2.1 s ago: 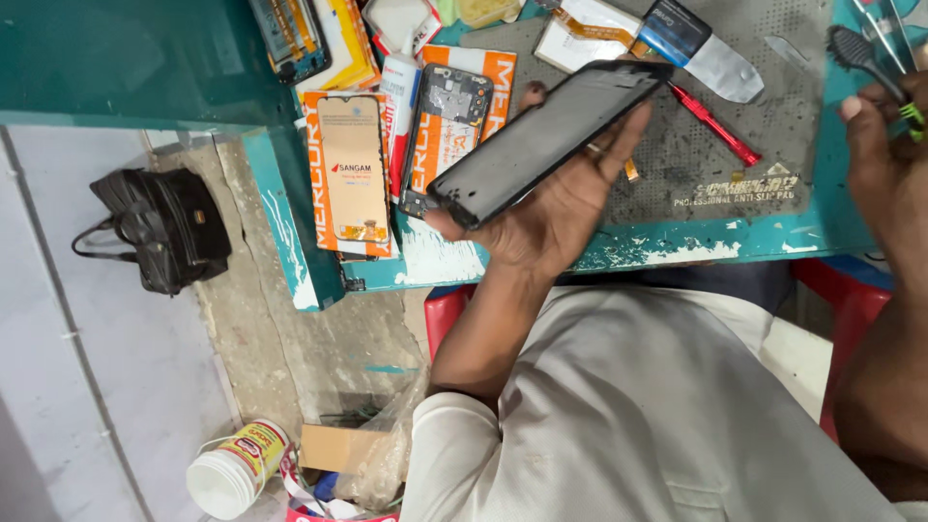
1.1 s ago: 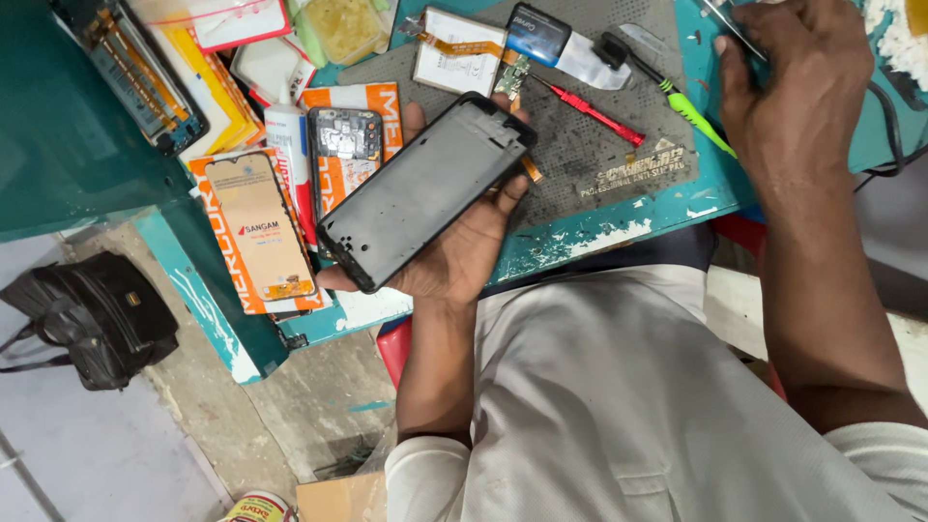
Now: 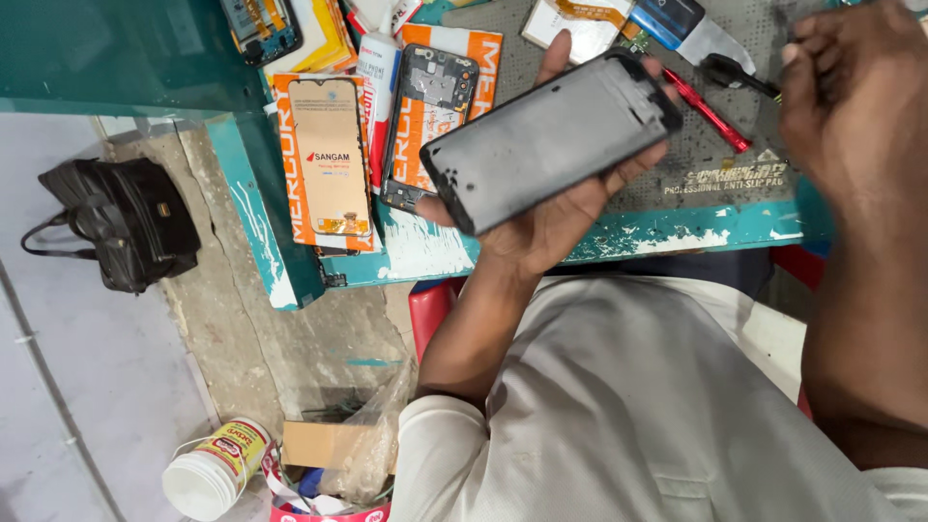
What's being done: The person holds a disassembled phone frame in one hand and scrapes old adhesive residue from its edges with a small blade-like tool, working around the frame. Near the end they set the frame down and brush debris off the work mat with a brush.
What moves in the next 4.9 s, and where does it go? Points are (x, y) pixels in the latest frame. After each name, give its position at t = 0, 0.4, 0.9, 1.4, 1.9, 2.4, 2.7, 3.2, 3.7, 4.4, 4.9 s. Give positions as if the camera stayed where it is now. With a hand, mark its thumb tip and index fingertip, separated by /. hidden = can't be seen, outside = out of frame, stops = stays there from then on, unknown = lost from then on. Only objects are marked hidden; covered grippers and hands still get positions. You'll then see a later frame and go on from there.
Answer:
black phone frame: (551, 142) (547, 128) (559, 144) (564, 148) (527, 153) (558, 170) (570, 157) stops
small metal blade: (783, 28) (780, 34) (666, 227) (632, 232) (633, 274) (865, 11) hidden hidden hidden hidden hidden
metal tweezers: outside outside outside outside outside hidden hidden hidden (736, 107) (688, 148) (722, 121)
left hand: (411, 209)/(565, 47) (418, 186)/(550, 71) (550, 284)/(520, 37) (557, 250)/(534, 46) (465, 73)/(506, 10) (646, 250)/(534, 138) (637, 230)/(560, 118) (639, 223)/(560, 119) (639, 220)/(556, 125) (637, 226)/(558, 129) (636, 225)/(553, 136)
right hand: (813, 80)/(814, 63) (815, 74)/(813, 57) (694, 229)/(702, 211) (655, 246)/(661, 226) (653, 258)/(661, 240) (886, 69)/(882, 58) (920, 83)/(917, 74) (889, 105)/(892, 113) (728, 176)/(711, 139) (691, 228)/(676, 175) (690, 194)/(667, 139)

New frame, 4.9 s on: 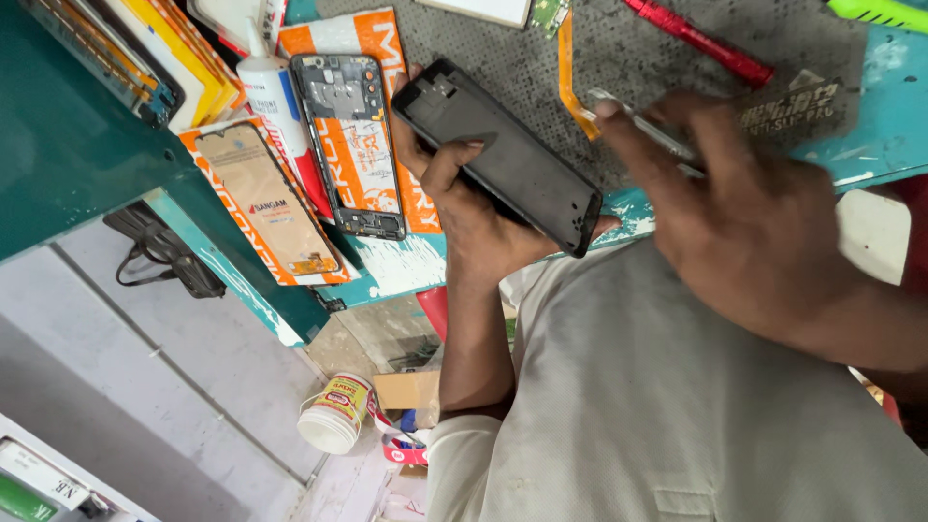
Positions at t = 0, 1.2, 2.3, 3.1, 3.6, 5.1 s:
black phone frame: (499, 157) (498, 162) (490, 219) (515, 232) (498, 179) (499, 152)
metal tweezers: (650, 130) (716, 90) (720, 158) (585, 221) (773, 117) (653, 155)
left hand: (612, 215)/(467, 148) (615, 217)/(468, 150) (617, 277)/(446, 242) (595, 255)/(478, 259) (616, 228)/(468, 191) (604, 245)/(462, 146)
right hand: (671, 170)/(617, 114) (737, 164)/(680, 91) (653, 183)/(685, 153) (612, 236)/(622, 205) (718, 132)/(769, 117) (675, 188)/(640, 160)

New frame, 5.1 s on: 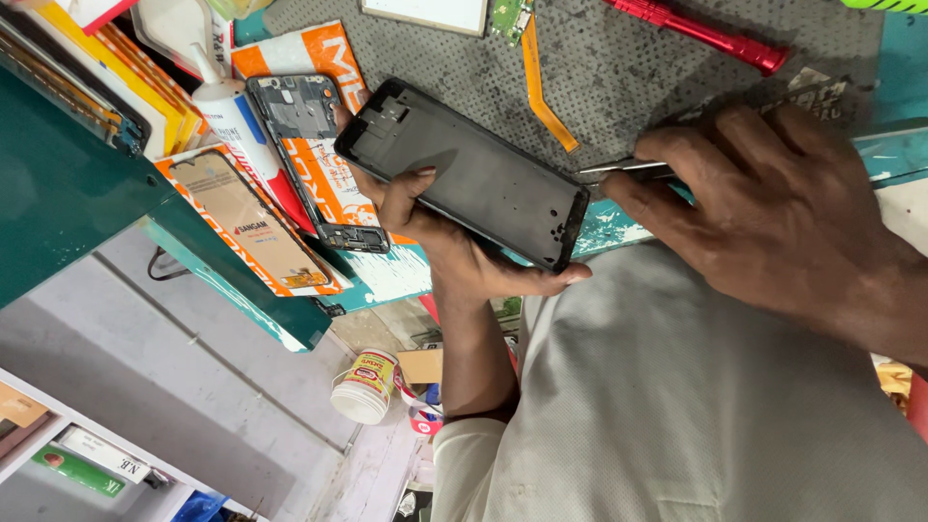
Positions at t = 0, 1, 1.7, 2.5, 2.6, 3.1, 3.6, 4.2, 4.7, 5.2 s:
metal tweezers: (632, 168) (612, 179) (631, 175) (626, 174) (625, 174) (624, 174) (623, 174) (618, 176) (614, 177) (608, 176)
right hand: (661, 199)/(621, 169) (642, 202)/(619, 171) (640, 203)/(611, 182) (637, 202)/(600, 179) (634, 201)/(601, 178) (631, 202)/(601, 180) (633, 196)/(601, 175) (631, 191)/(596, 173) stops

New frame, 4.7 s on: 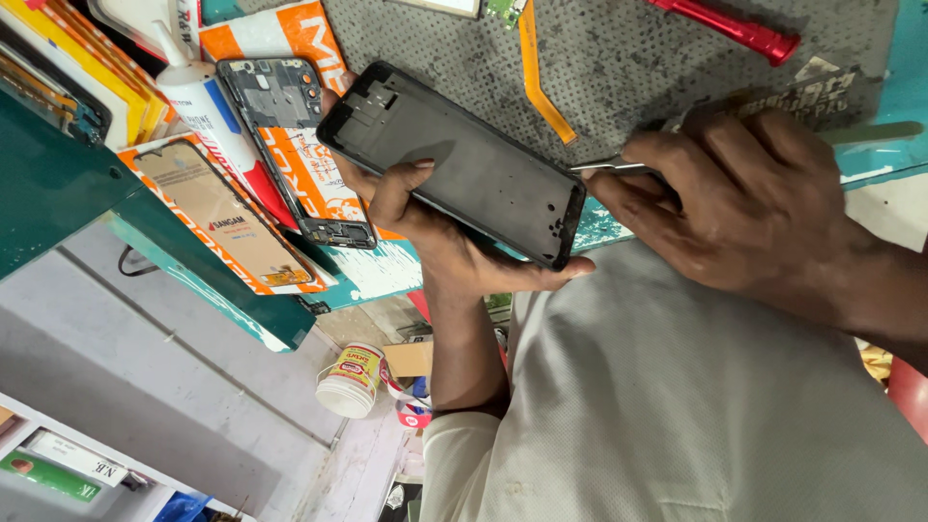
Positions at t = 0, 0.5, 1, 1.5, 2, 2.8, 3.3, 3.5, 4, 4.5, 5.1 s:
black phone frame: (452, 164) (453, 166) (453, 164) (452, 166) (451, 165) (450, 167) (450, 166) (450, 167) (448, 165) (440, 194) (449, 185)
metal tweezers: (615, 167) (609, 165) (610, 171) (614, 178) (602, 167) (613, 169) (601, 156) (625, 162) (628, 164) (626, 135) (622, 170)
left hand: (583, 254)/(421, 164) (583, 257)/(423, 169) (588, 255)/(420, 164) (583, 257)/(423, 167) (584, 256)/(422, 170) (578, 257)/(418, 170) (581, 252)/(418, 168) (581, 254)/(419, 170) (583, 258)/(417, 163) (576, 289)/(399, 203) (584, 263)/(414, 190)
right hand: (629, 177)/(592, 161) (626, 181)/(596, 161) (627, 179)/(597, 163) (628, 186)/(596, 168) (615, 177)/(583, 160) (632, 188)/(592, 169) (624, 176)/(589, 156) (654, 194)/(604, 169) (657, 192)/(620, 171) (649, 158)/(638, 151) (645, 206)/(608, 185)

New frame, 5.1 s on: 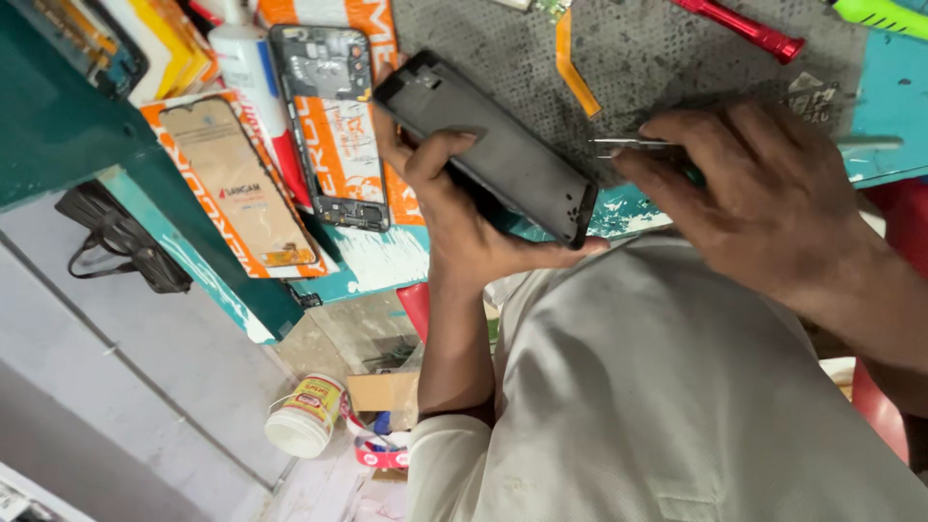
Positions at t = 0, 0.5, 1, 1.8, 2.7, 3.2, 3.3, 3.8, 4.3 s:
black phone frame: (486, 148) (479, 146) (472, 148) stops
metal tweezers: (644, 145) (604, 153) (596, 159) (595, 164) (594, 164) (591, 162) (589, 163) (593, 161) (588, 155)
right hand: (662, 180)/(631, 157) (626, 178)/(610, 153) (622, 183)/(603, 153) (622, 191)/(600, 161) (621, 191)/(606, 162) (612, 189)/(607, 159) (612, 192)/(606, 160) (614, 183)/(602, 155) (612, 179)/(596, 155)

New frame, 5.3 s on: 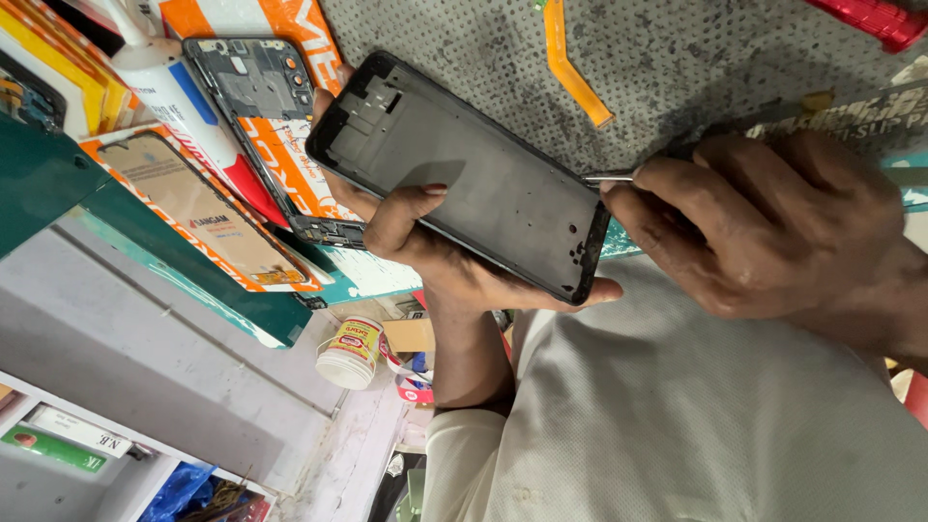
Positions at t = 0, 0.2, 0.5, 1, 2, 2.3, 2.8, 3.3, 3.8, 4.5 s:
metal tweezers: (615, 177) (612, 174) (620, 178) (562, 140) (640, 144) (606, 151) (605, 150) (600, 148) (573, 144) (665, 170)
right hand: (640, 205)/(630, 174) (640, 198)/(625, 170) (649, 203)/(629, 175) (628, 188)/(598, 150) (645, 188)/(601, 167) (609, 181)/(583, 157) (620, 190)/(583, 162) (627, 193)/(588, 159) (633, 191)/(590, 153) (678, 214)/(633, 183)

